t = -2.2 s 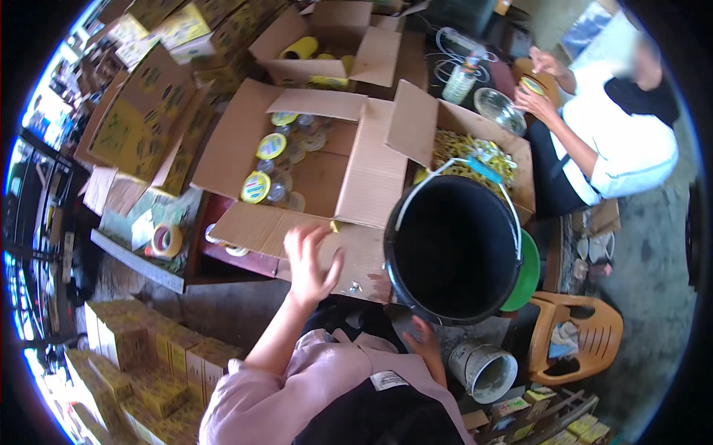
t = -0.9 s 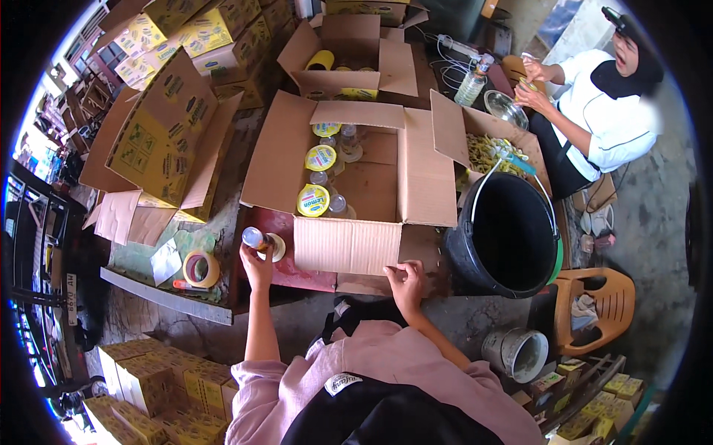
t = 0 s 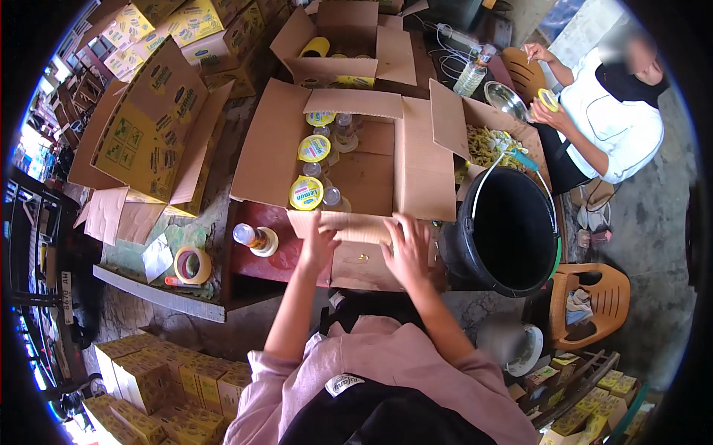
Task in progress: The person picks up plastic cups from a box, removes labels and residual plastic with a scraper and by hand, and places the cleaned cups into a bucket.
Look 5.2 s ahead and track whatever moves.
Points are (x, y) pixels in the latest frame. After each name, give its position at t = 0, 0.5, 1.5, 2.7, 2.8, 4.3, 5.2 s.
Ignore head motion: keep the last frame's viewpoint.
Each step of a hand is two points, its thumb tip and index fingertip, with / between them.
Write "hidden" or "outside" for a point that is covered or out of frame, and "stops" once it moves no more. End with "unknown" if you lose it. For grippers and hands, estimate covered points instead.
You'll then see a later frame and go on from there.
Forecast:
clear plastic cup with yellow lid: (335, 201) (335, 201) (335, 199) (389, 203) (390, 218) (380, 299) (493, 235)
left hand: (316, 212)/(322, 218) (320, 207)/(324, 211) (309, 265)/(309, 247) (339, 264)/(335, 226) (359, 241)/(365, 228) (385, 290)/(375, 274) (503, 249)/(492, 213)
right hand: (386, 245)/(388, 220) (387, 225)/(379, 216) (324, 207)/(334, 191) (406, 223)/(419, 217) (414, 254)/(422, 244) (494, 295)/(504, 293) (495, 290)/(498, 286)

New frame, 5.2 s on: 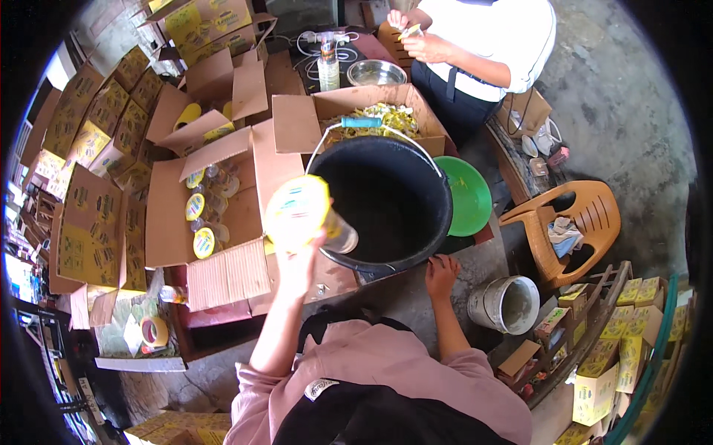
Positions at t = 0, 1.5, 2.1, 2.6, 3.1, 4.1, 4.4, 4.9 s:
clear plastic cup with yellow lid: (310, 220) (335, 196) (333, 193) (339, 195) (358, 197) (352, 207) (335, 206) (332, 205)
small metal scraper blade: hidden (438, 254) (428, 257) (453, 276) (420, 196) (476, 191) (437, 206) (432, 208)
left hand: (322, 230)/(305, 199) (352, 204)/(336, 185) (350, 200)/(332, 181) (359, 212)/(339, 186) (375, 217)/(353, 181) (377, 220)/(351, 188) (358, 218)/(331, 192) (354, 218)/(327, 189)
right hand: (429, 263)/(430, 258) (440, 262)/(444, 251) (431, 258)/(433, 261) (454, 294)/(453, 284) (432, 214)/(432, 201) (476, 202)/(484, 193) (437, 209)/(440, 201) (432, 210)/(432, 208)

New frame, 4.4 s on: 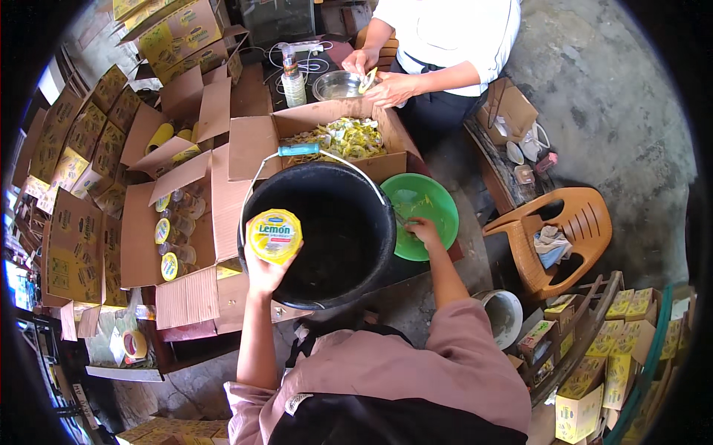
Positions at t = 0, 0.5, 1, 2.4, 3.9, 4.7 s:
clear plastic cup with yellow lid: (275, 237) (273, 235) (279, 235) (285, 237) (299, 235) (302, 236)
small metal scraper blade: (405, 224) (400, 226) (403, 239) (424, 228) (438, 216) (302, 240)
left hand: (297, 250)/(272, 222) (296, 248)/(267, 220) (300, 248)/(274, 218) (313, 250)/(276, 216) (318, 249)/(290, 214) (318, 256)/(295, 214)
right hand: (405, 227)/(409, 218) (399, 228)/(401, 226) (402, 234)/(405, 231) (434, 234)/(432, 223) (439, 230)/(449, 221) (330, 255)/(305, 238)

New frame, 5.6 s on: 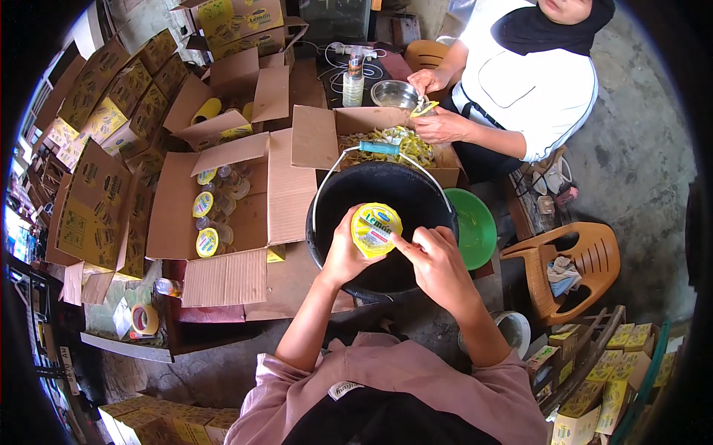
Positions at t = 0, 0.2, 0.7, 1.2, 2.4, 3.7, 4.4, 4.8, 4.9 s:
clear plastic cup with yellow lid: (375, 230) (373, 230) (369, 226) (368, 233) (372, 234) (360, 228) (356, 239) (349, 221) (347, 217)
small metal scraper blade: (381, 230) (385, 235) (425, 236) (392, 219) (384, 243) (462, 242) (470, 256) (469, 248) (465, 246)
left hand: (389, 251)/(374, 209) (386, 251)/(368, 208) (383, 250)/(359, 206) (387, 247)/(353, 216) (389, 248)/(356, 218) (377, 243)/(348, 211) (374, 241)/(378, 214) (377, 229)/(380, 219) (377, 228)/(378, 221)
right hand: (415, 253)/(394, 236) (433, 263)/(411, 247) (438, 254)/(437, 232) (411, 246)/(407, 224) (407, 270)/(396, 251) (463, 232)/(460, 233) (473, 254)/(470, 254) stops

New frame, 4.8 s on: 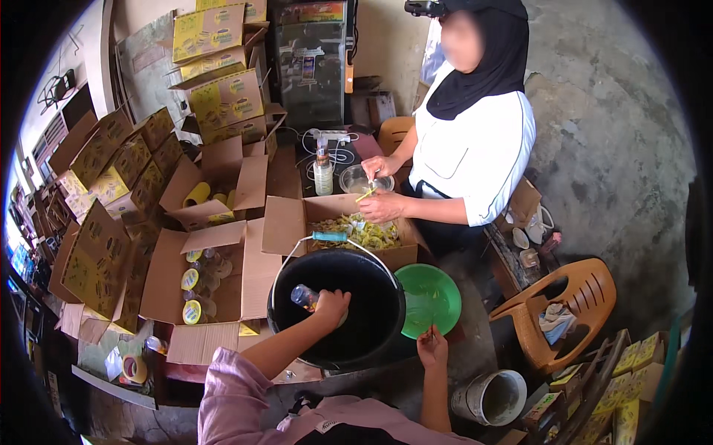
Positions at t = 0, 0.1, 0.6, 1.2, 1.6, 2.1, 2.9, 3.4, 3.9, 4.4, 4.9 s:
clear plastic cup with yellow lid: (314, 301) (312, 298) (314, 287) (312, 256) (309, 241) (321, 303) (312, 335) (332, 327) (312, 339) (338, 335) (339, 304)
small metal scraper blade: (432, 319) (428, 318) (432, 334) (431, 335) (431, 335) (429, 335) (432, 336) (446, 318) (447, 320) (449, 323) (443, 312)
left hand: (340, 309)/(342, 299) (339, 308)/(341, 301) (298, 306)/(328, 292) (319, 276)/(329, 268) (323, 258)/(326, 251) (327, 316)/(321, 294) (305, 345)/(302, 331) (317, 347)/(315, 328) (307, 348)/(304, 331) (328, 348)/(328, 328) (337, 328)/(337, 302)
right hand: (435, 327)/(433, 327) (432, 328)/(430, 327) (435, 332)/(431, 331) (435, 333)/(427, 329) (434, 333)/(428, 330) (434, 333)/(429, 330) (435, 334)/(432, 331) (450, 331)/(443, 323) (452, 327)/(445, 314) (453, 330)/(448, 318) (442, 328)/(441, 317)

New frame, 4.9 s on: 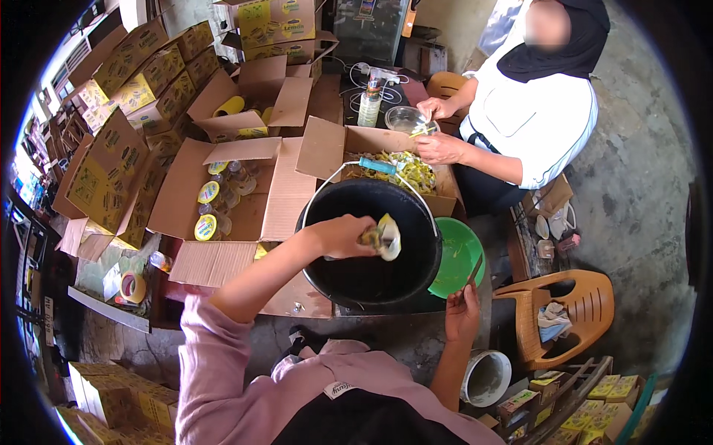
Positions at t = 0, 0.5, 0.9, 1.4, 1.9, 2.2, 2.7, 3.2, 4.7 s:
clear plastic cup with yellow lid: (374, 238) (355, 246) (360, 250) (365, 252) (372, 255) (374, 260) (382, 270) (387, 278) (373, 275)
small metal scraper blade: (475, 273) (428, 238) (381, 243) (383, 240) (392, 244) (397, 249) (407, 249) (415, 249) (403, 245)
left hand: (367, 264)/(372, 236) (356, 267)/(356, 237) (363, 281)/(359, 247) (361, 281)/(359, 241) (376, 279)/(364, 241) (378, 286)/(371, 249) (380, 303)/(386, 261) (369, 318)/(394, 285) (368, 308)/(385, 268)
right hand: (471, 288)/(471, 277) (439, 254)/(443, 244) (411, 248)/(403, 239) (407, 246)/(403, 236) (414, 252)/(408, 239) (416, 255)/(410, 242) (418, 259)/(416, 248) (421, 262)/(420, 252) (405, 260)/(403, 252)

